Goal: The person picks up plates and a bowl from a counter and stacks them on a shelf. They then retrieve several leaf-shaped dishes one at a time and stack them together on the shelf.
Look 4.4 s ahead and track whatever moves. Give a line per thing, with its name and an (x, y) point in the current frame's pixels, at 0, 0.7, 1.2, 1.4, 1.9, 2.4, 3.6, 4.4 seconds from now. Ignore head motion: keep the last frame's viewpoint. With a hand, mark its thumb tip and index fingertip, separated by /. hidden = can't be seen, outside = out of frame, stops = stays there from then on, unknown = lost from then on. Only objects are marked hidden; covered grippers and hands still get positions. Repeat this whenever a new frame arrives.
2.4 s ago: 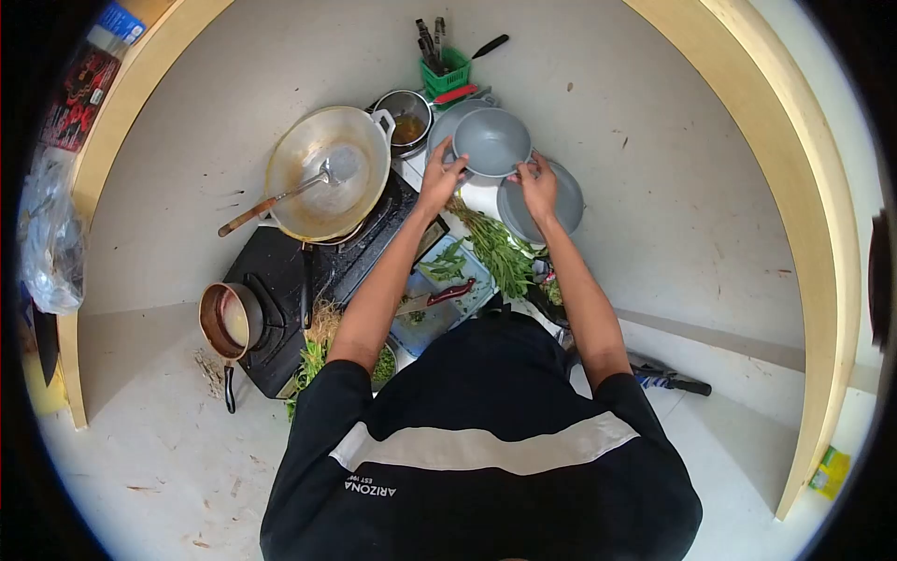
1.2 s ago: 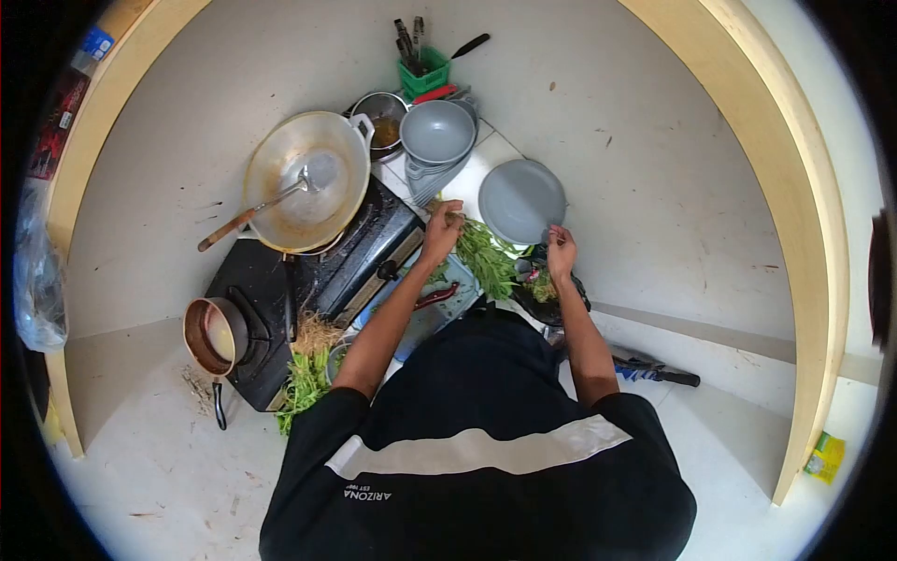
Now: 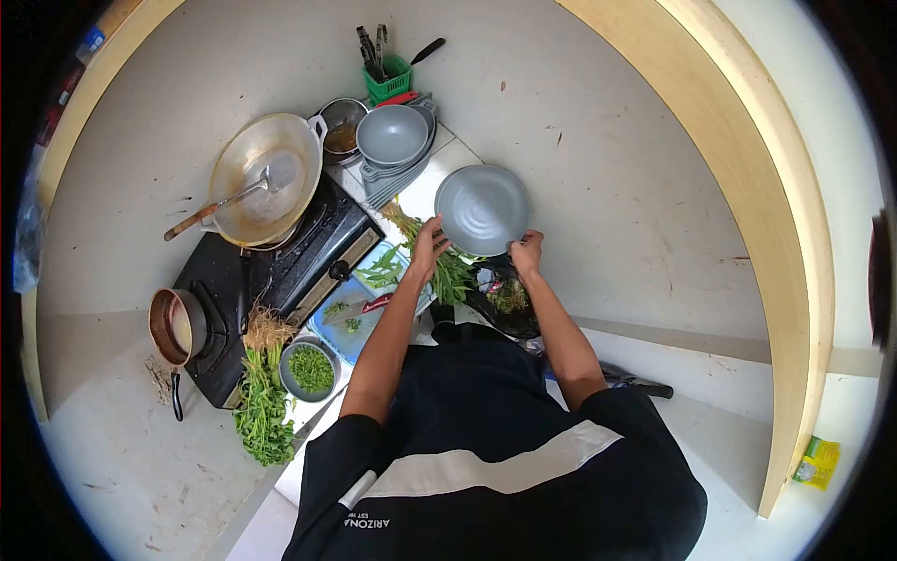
round gray plate: (482, 209) (449, 311) (482, 408) (544, 457) (790, 502) (840, 381) (827, 364) (828, 361)
left hand: (439, 214)/(437, 214) (383, 287)/(389, 260) (374, 361)/(408, 325) (387, 419)/(449, 354) unknown
right hand: (513, 239)/(528, 227) (494, 354)/(517, 324) (531, 474)/(571, 449) (587, 520)/(636, 497) unknown

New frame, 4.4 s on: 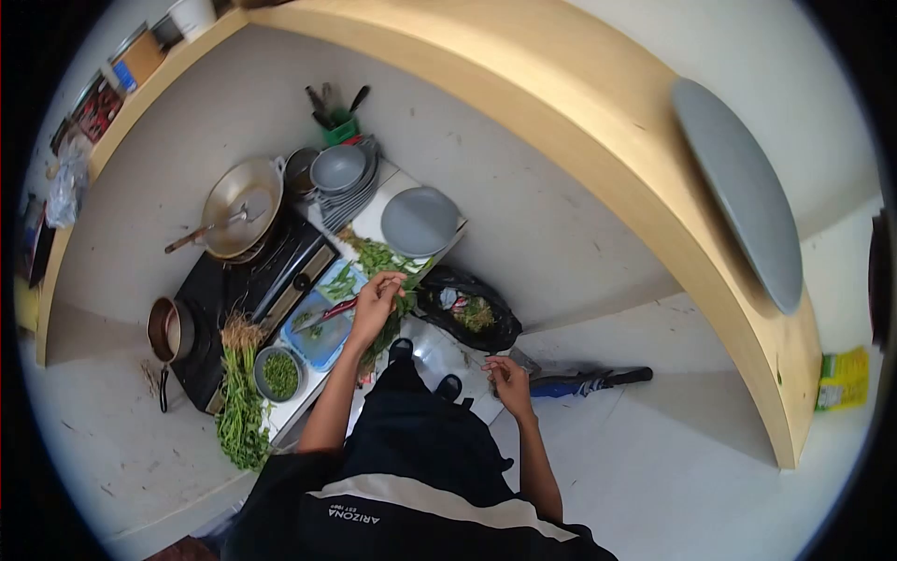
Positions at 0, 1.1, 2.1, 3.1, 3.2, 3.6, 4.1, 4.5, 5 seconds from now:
round gray plate: (419, 222) (415, 219) (414, 236) (507, 373) (537, 398) (799, 323) (769, 167) (750, 176) (756, 188)
left hand: (399, 276)/(406, 273) (382, 213)/(376, 205) (377, 212)/(376, 208) (386, 321)/(431, 299) (398, 344)/(452, 325) (821, 112)/(767, 33) (725, 73)/(699, 47) (700, 84)/(681, 57) (748, 130)/(681, 58)
right hand: (494, 361)/(489, 355) (435, 245)/(457, 243) (436, 264)/(450, 254) (558, 454)/(602, 424) (588, 487)/(639, 456) (828, 458)/(856, 395) (831, 269)/(826, 247) (812, 278)/(807, 266) (818, 284)/(823, 258)

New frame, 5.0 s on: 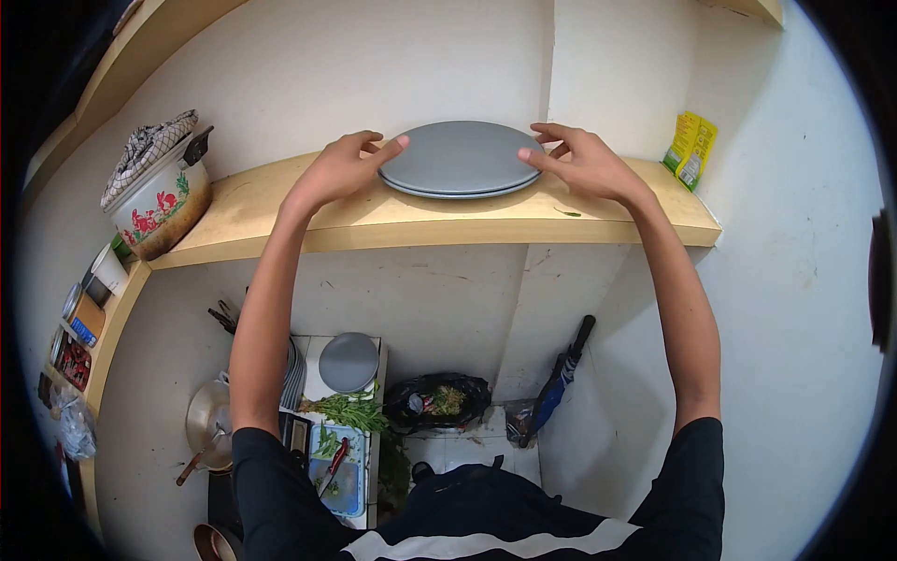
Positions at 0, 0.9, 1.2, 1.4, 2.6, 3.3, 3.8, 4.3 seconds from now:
round gray plate: (348, 362) (348, 362) (348, 362) (348, 362) (348, 362) (348, 363) (347, 369) (368, 385)
left hand: (407, 147)/(373, 141) (392, 216)/(345, 144) (346, 332)/(319, 291) (323, 372)/(306, 347) (322, 381)/(321, 380) (325, 362)/(323, 370) (315, 376)/(325, 380) (316, 378)/(336, 375)
right hand: (526, 151)/(547, 129) (523, 203)/(547, 127) (485, 357)/(479, 337) (465, 388)/(459, 380) (373, 372)/(381, 368) (376, 373)/(386, 367) (377, 375)/(377, 361) (404, 383)/(407, 366)

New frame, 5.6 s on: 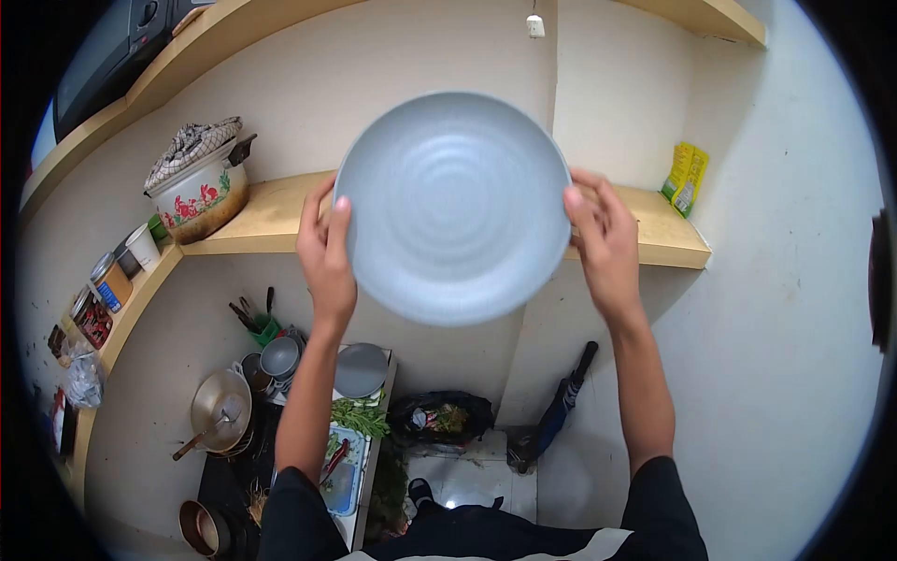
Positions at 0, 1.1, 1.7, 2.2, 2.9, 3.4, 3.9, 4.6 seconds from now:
round gray plate: (453, 208) (461, 175) (460, 177) stops
left hand: (343, 192)/(345, 172) (390, 177)/(386, 168) (411, 195)/(380, 168) (415, 206)/(378, 162) (328, 399)/(327, 393) (313, 396)/(315, 394) (336, 383)/(332, 380) (340, 375)/(332, 385)
right hand: (570, 186)/(562, 173) (527, 164)/(532, 167) (511, 200)/(533, 157) (513, 204)/(537, 157) (400, 409)/(396, 405) (378, 393)/(378, 396) (379, 384)/(390, 379) (383, 382)/(391, 379)

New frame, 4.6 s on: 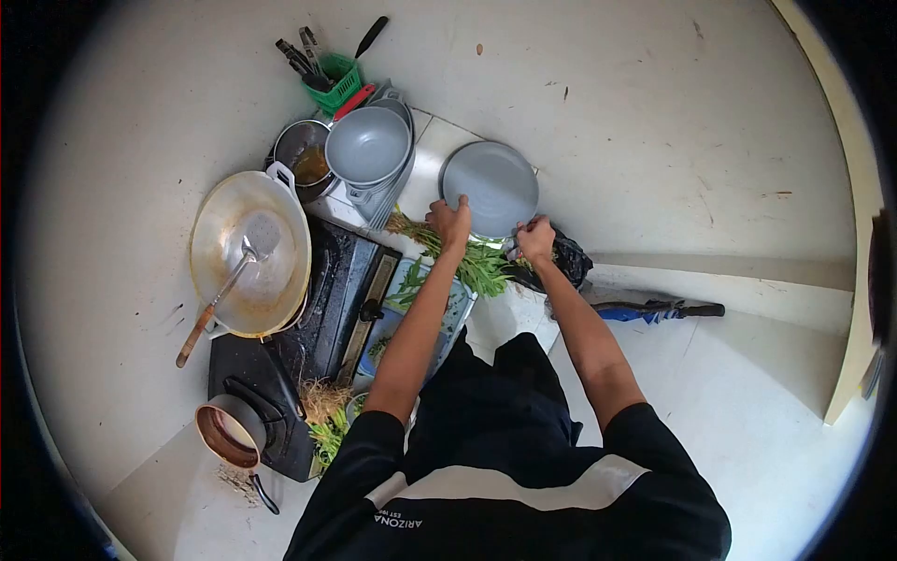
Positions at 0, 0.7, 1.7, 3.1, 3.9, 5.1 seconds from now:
round gray plate: (491, 189) (510, 280) (715, 448) hidden hidden hidden
left hand: (465, 195)/(441, 201) (450, 249)/(466, 235) (696, 483)/(718, 422) unknown
right hand: (520, 221)/(532, 220) (563, 296)/(565, 274) (743, 457)/(752, 428) unknown

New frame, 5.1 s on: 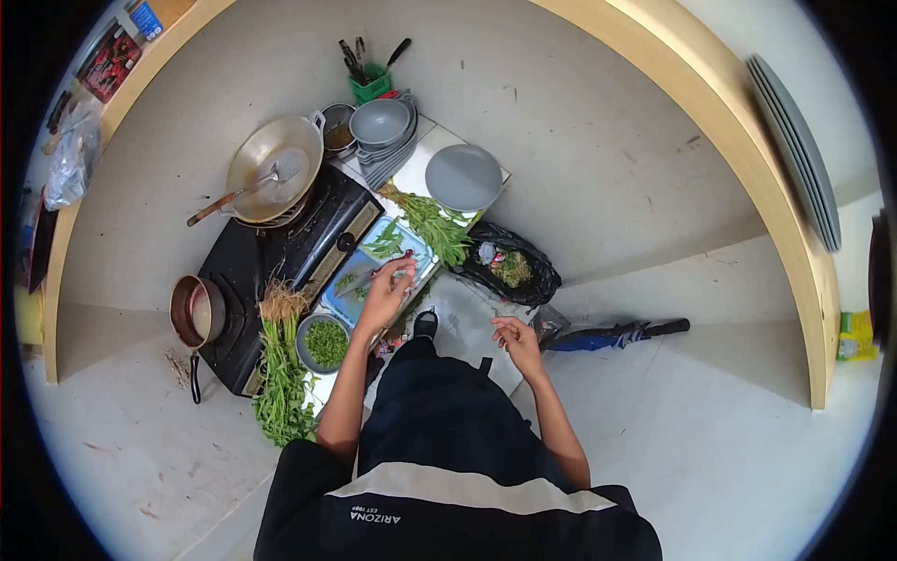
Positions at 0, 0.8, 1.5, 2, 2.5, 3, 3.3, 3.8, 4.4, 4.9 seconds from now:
round gray plate: (464, 178) (464, 178) (462, 178) (459, 192) (499, 216) (603, 296) (756, 319) (855, 158) (809, 141) (802, 145)
left hand: (412, 268)/(414, 259) (410, 180)/(414, 179) (435, 175)/(429, 175) (421, 168)/(429, 173) (426, 186)/(448, 185) (506, 276)/(521, 242) (673, 307)/(675, 232) unknown
right hand: (499, 323)/(491, 319) (478, 227)/(474, 226) (476, 206)/(488, 206) (490, 226)/(500, 218) (544, 261)/(558, 245) (648, 358)/(667, 325) (768, 407)/(794, 363) unknown

